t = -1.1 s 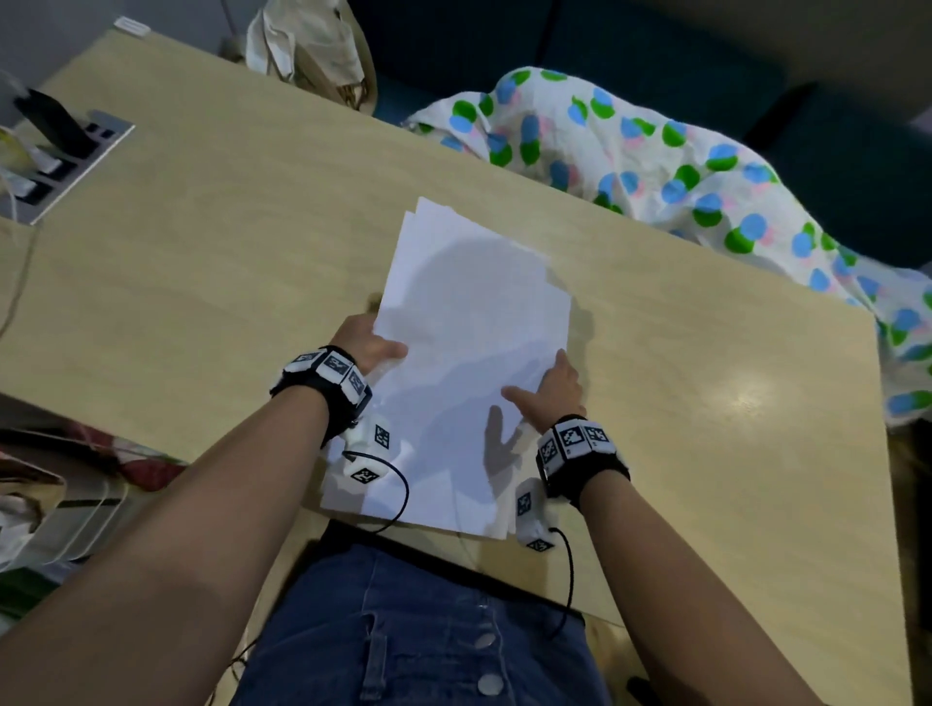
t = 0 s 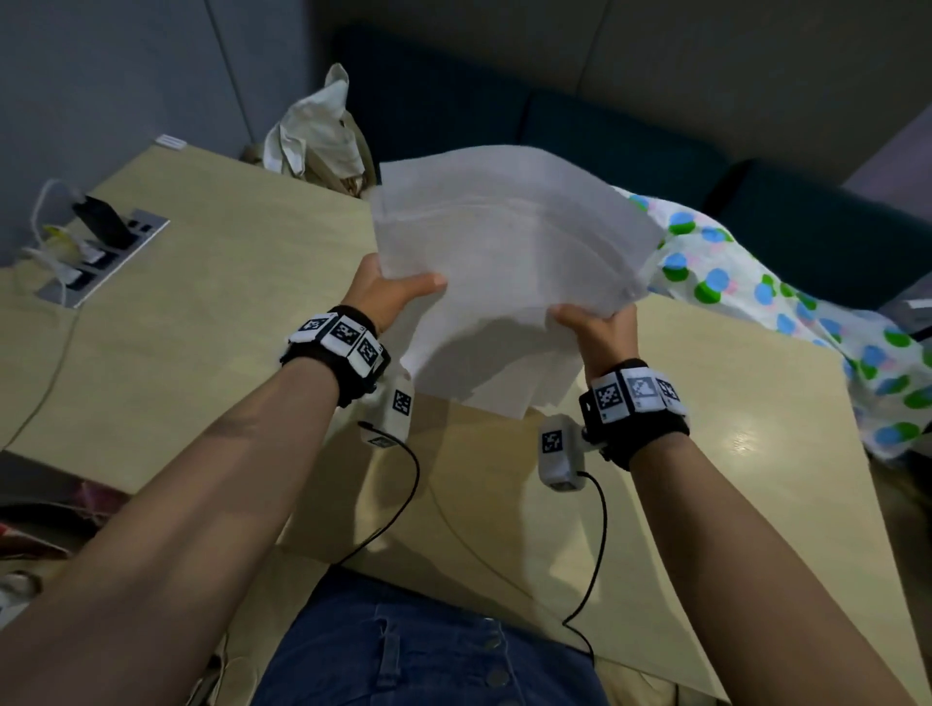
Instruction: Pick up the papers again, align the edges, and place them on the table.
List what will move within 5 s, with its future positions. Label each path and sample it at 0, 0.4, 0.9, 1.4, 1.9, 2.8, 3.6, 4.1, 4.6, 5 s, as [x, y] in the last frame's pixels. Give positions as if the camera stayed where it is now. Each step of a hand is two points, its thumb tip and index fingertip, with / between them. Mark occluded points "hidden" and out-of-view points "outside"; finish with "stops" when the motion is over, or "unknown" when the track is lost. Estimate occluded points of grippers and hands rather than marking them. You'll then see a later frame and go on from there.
stack of white papers: [502, 280] [519, 268] [506, 259] [490, 281] [519, 275] [506, 305] [507, 310] [525, 317] [554, 247] [532, 271]
left hand: [451, 278]/[424, 254] [465, 277]/[452, 244] [458, 263]/[446, 231] [457, 270]/[450, 241] [397, 255]/[394, 231] [428, 236]/[435, 237] [418, 245]/[419, 257] [517, 297]/[522, 227] [489, 238]/[491, 220] [460, 284]/[457, 254]
right hand: [550, 312]/[565, 283] [575, 277]/[626, 254] [589, 207]/[627, 82] [523, 223]/[507, 195] [621, 274]/[622, 247] [603, 305]/[606, 269] [615, 312]/[639, 297] [618, 282]/[612, 280] [640, 255]/[695, 254] [588, 305]/[589, 283]

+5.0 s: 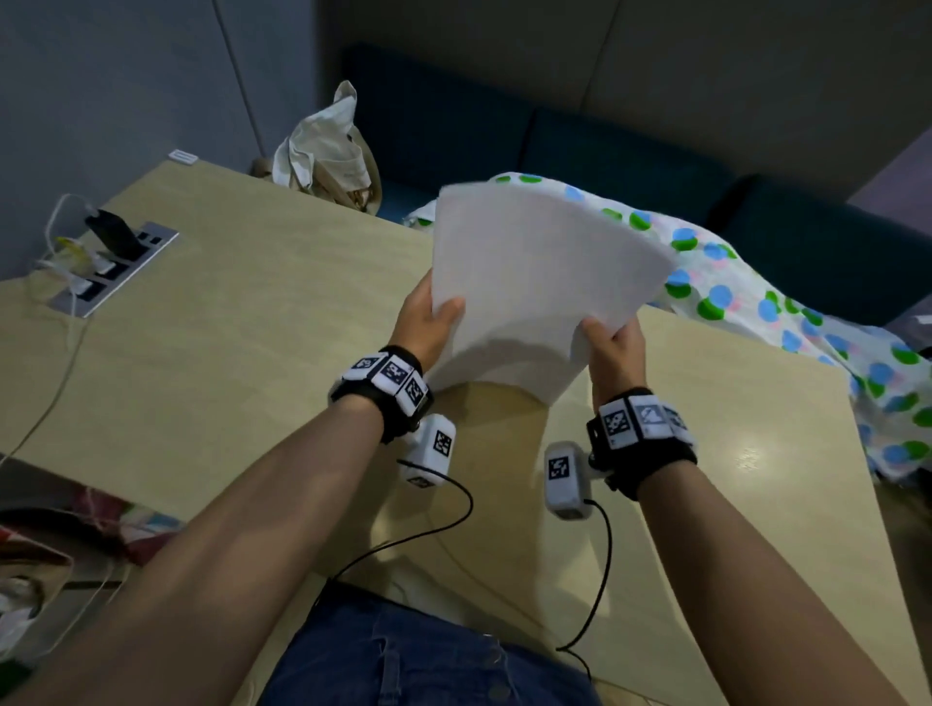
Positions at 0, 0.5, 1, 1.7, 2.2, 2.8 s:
stack of white papers: [530, 288] [520, 300] [499, 303] [508, 303] [522, 296] [523, 295]
left hand: [458, 300]/[456, 270] [487, 287]/[474, 256] [493, 293]/[475, 264] [482, 293]/[474, 270] [488, 282]/[473, 260] [427, 336]/[422, 322]
right hand: [585, 322]/[586, 300] [627, 258]/[625, 164] [501, 278]/[484, 183] [592, 255]/[617, 168] [595, 309]/[593, 283] [568, 371]/[575, 363]

